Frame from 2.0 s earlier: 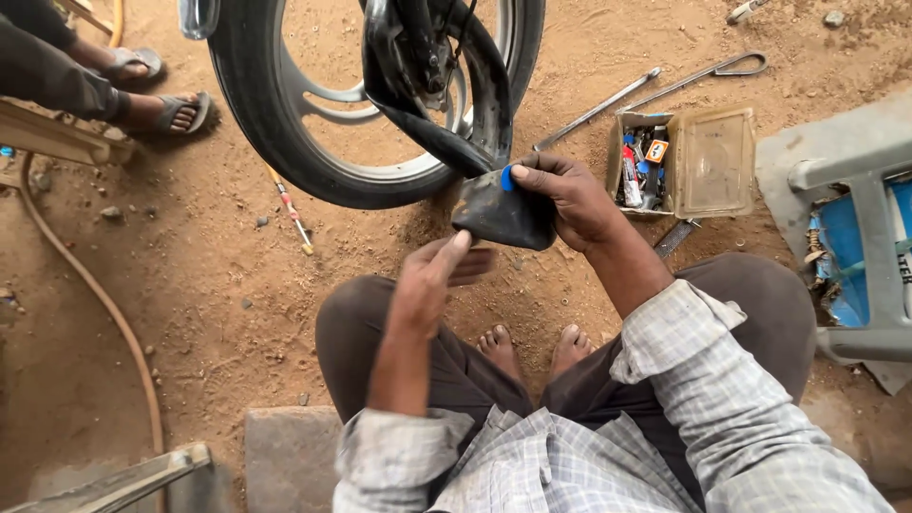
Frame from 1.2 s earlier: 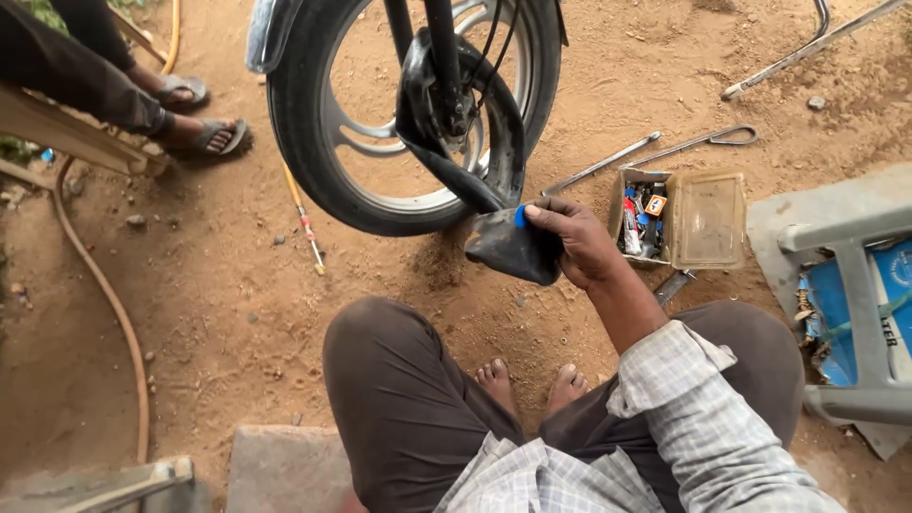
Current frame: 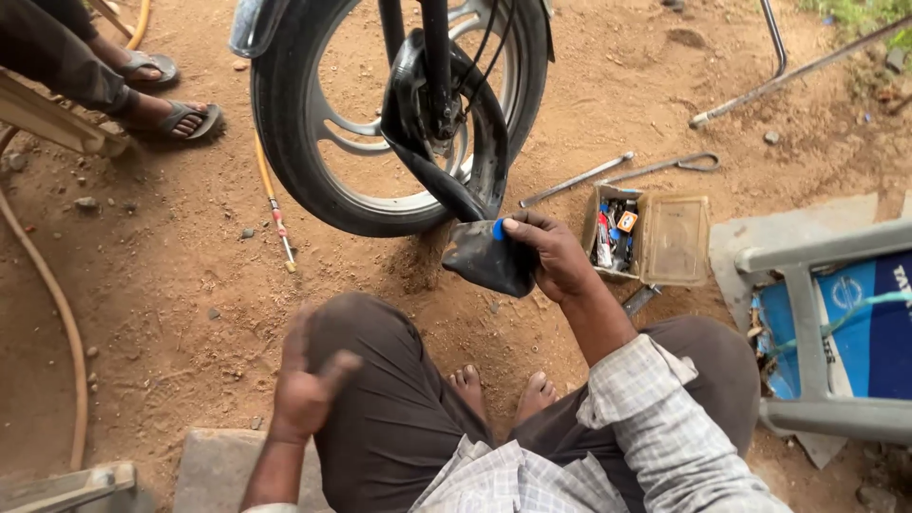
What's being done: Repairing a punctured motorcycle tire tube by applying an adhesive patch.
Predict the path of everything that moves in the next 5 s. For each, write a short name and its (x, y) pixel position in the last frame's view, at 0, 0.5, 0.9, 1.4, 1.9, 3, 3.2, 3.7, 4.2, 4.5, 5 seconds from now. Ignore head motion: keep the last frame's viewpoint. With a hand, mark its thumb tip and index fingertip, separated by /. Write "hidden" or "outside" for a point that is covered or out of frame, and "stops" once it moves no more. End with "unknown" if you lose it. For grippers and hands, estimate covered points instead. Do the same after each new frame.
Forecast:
black rubber inner tube: (486, 252) (480, 253) (483, 251) (467, 236) (478, 226) (457, 227) stops
small round blue and black patch: (499, 229) (497, 229) (497, 229) (491, 210) (485, 209) (485, 273) (485, 276) (486, 283) stops
left hand: (340, 348)/(307, 312) (315, 426)/(324, 419) (269, 398)/(289, 408) (423, 305)/(409, 297) (440, 271)/(460, 284) (469, 288)/(469, 276) (474, 291)/(474, 284) (478, 294)/(479, 290) stops
right hand: (511, 223)/(505, 224) (511, 222)/(505, 221) (510, 224)/(503, 224) (504, 205)/(498, 203) (500, 203)/(493, 202) (500, 270)/(490, 255) (498, 271)/(486, 261) (496, 274)/(485, 267) (496, 276)/(484, 270) stops

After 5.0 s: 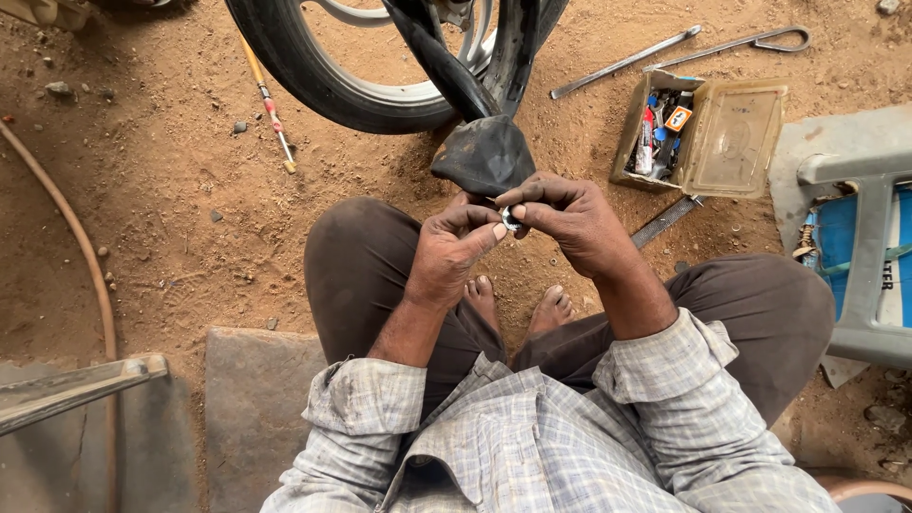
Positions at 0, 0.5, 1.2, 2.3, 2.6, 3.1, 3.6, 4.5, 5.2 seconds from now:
small round blue and black patch: (510, 218) (504, 220) (498, 214) (493, 211) (491, 209) (493, 211) (533, 182) (515, 177) (527, 191)
left hand: (501, 231)/(503, 227) (499, 230)/(500, 227) (491, 225)/(489, 220) (480, 223)/(477, 218) (479, 224)/(477, 218) (486, 222)/(484, 218) (482, 218)/(482, 212) stops
right hand: (517, 211)/(505, 203) (513, 212)/(502, 202) (505, 212)/(502, 212) (526, 198)/(520, 177) (520, 197)/(512, 177) (509, 212)/(500, 199) (539, 196)/(538, 180) (528, 189)/(533, 172) (533, 200)/(545, 187)

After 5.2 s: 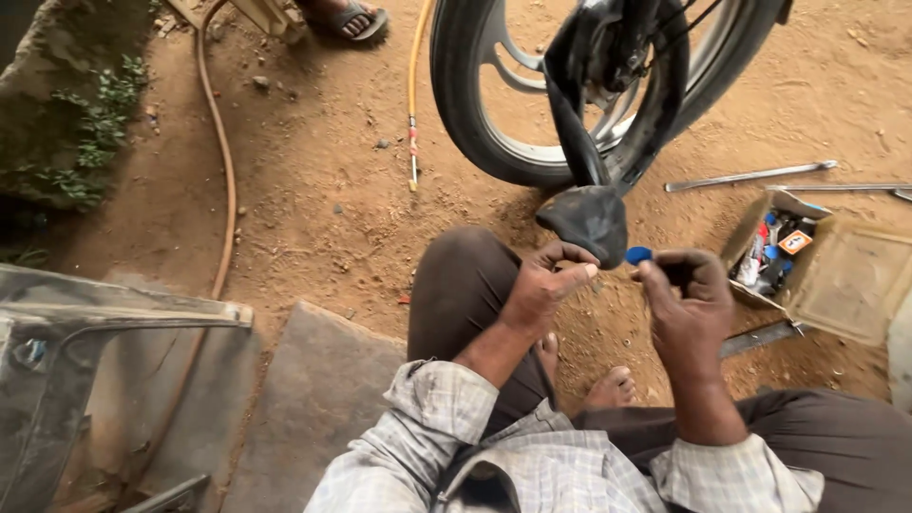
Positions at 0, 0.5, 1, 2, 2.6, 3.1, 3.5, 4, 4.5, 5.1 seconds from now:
right hand: (642, 264)/(658, 257) (642, 258)/(653, 241) (647, 252)/(656, 238) (649, 262)/(662, 255) (638, 267)/(648, 257) (651, 259)/(661, 252) stops

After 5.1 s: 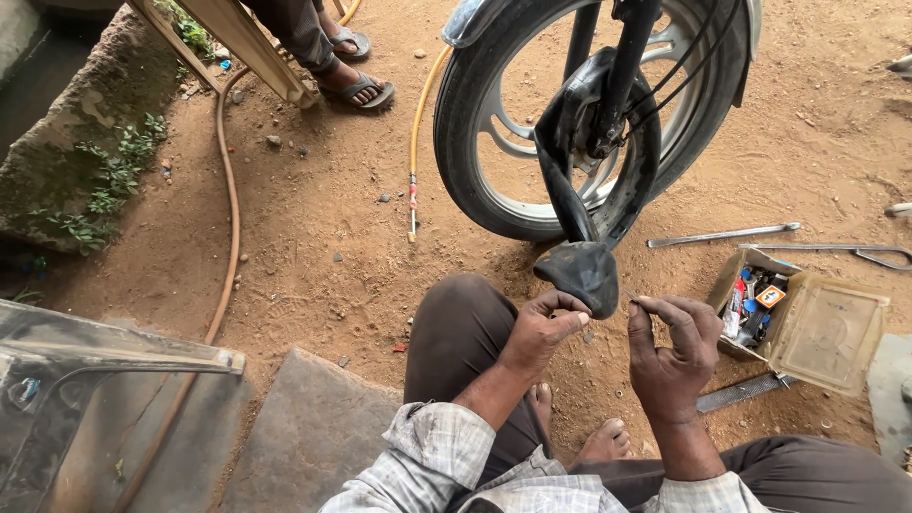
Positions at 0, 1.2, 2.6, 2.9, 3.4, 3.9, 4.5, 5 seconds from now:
small round blue and black patch: (634, 301) (600, 310) (598, 312) (597, 316) (597, 319) stops
right hand: (632, 308)/(643, 302) (618, 314)/(612, 302) (608, 316)/(602, 302) stops

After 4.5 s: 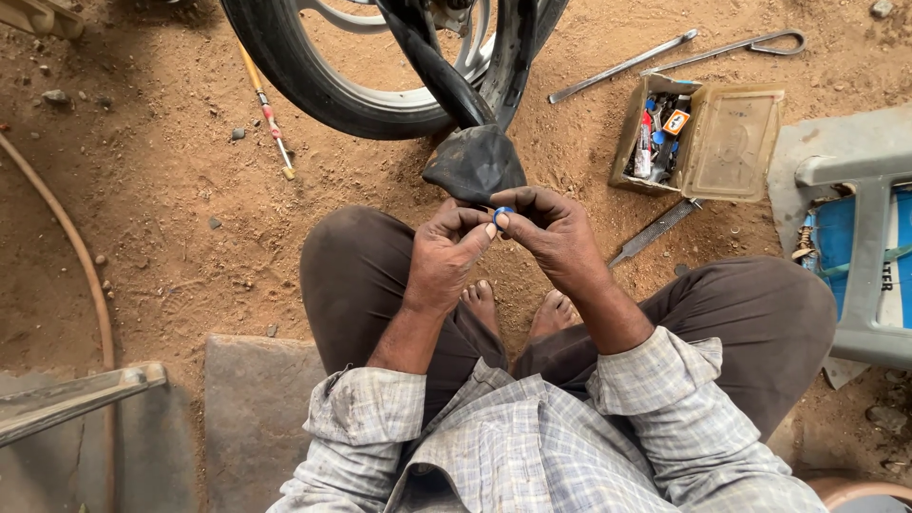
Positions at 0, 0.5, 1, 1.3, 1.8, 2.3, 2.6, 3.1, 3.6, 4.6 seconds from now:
black rubber inner tube: (476, 160) (476, 160) (476, 160) (476, 160) (476, 160) (476, 160) (476, 160) (473, 173) (472, 185) (465, 176)
small round blue and black patch: (500, 218) (499, 225) (498, 226) (494, 224) (495, 217) (503, 217) (518, 198) (489, 100) (472, 106) (490, 82)
left hand: (492, 229)/(494, 227) (491, 231)/(492, 229) (491, 233)/(493, 228) (487, 229)/(490, 225) (491, 226)/(493, 224) (489, 228)/(490, 224) (470, 222)/(474, 217) (455, 221)/(460, 221) (455, 219)/(457, 224) (444, 193)/(464, 193)
right hand: (504, 217)/(496, 201) (507, 216)/(501, 201) (510, 212)/(507, 203) (507, 215)/(498, 217) (501, 222)/(499, 216) (514, 210)/(513, 206) (531, 194)/(526, 182) (498, 108)/(496, 102) (481, 108)/(482, 108) (500, 91)/(503, 91)

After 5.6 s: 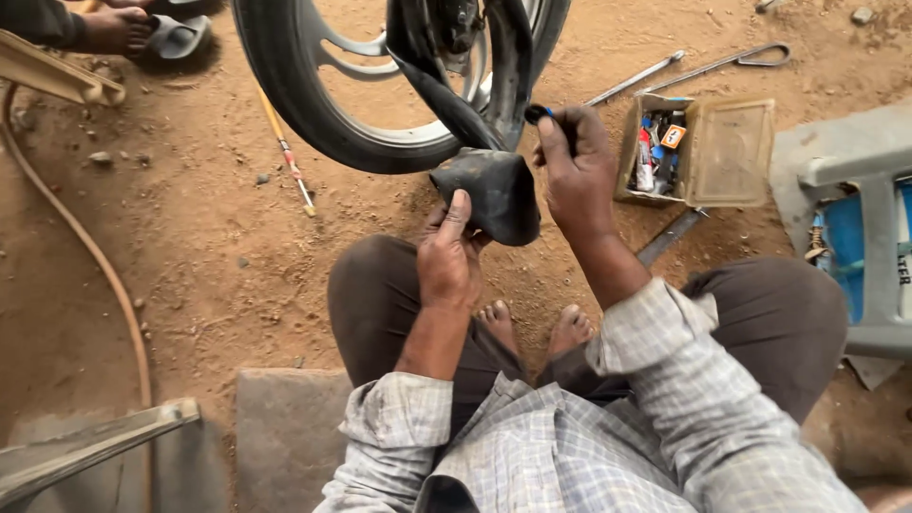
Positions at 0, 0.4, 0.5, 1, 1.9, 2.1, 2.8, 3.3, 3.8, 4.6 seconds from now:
small round blue and black patch: (537, 114) (530, 201) (528, 208) (509, 219) (503, 222) stops
left hand: (458, 196)/(470, 187) (459, 205)/(472, 197) (460, 206)/(473, 198) (465, 209)/(482, 209) (467, 212)/(483, 213) (466, 211)/(482, 213) (466, 212)/(485, 212) (470, 214)/(488, 214) (491, 225)/(488, 212) (488, 226)/(487, 214)
right hand: (544, 127)/(546, 128) (547, 206)/(547, 199) (542, 210)/(542, 203) (526, 222)/(525, 214) (514, 227)/(516, 223) (510, 233)/(515, 228) (511, 233)/(518, 230) (511, 231)/(517, 231) (503, 234)/(509, 232) (506, 233)/(509, 233)

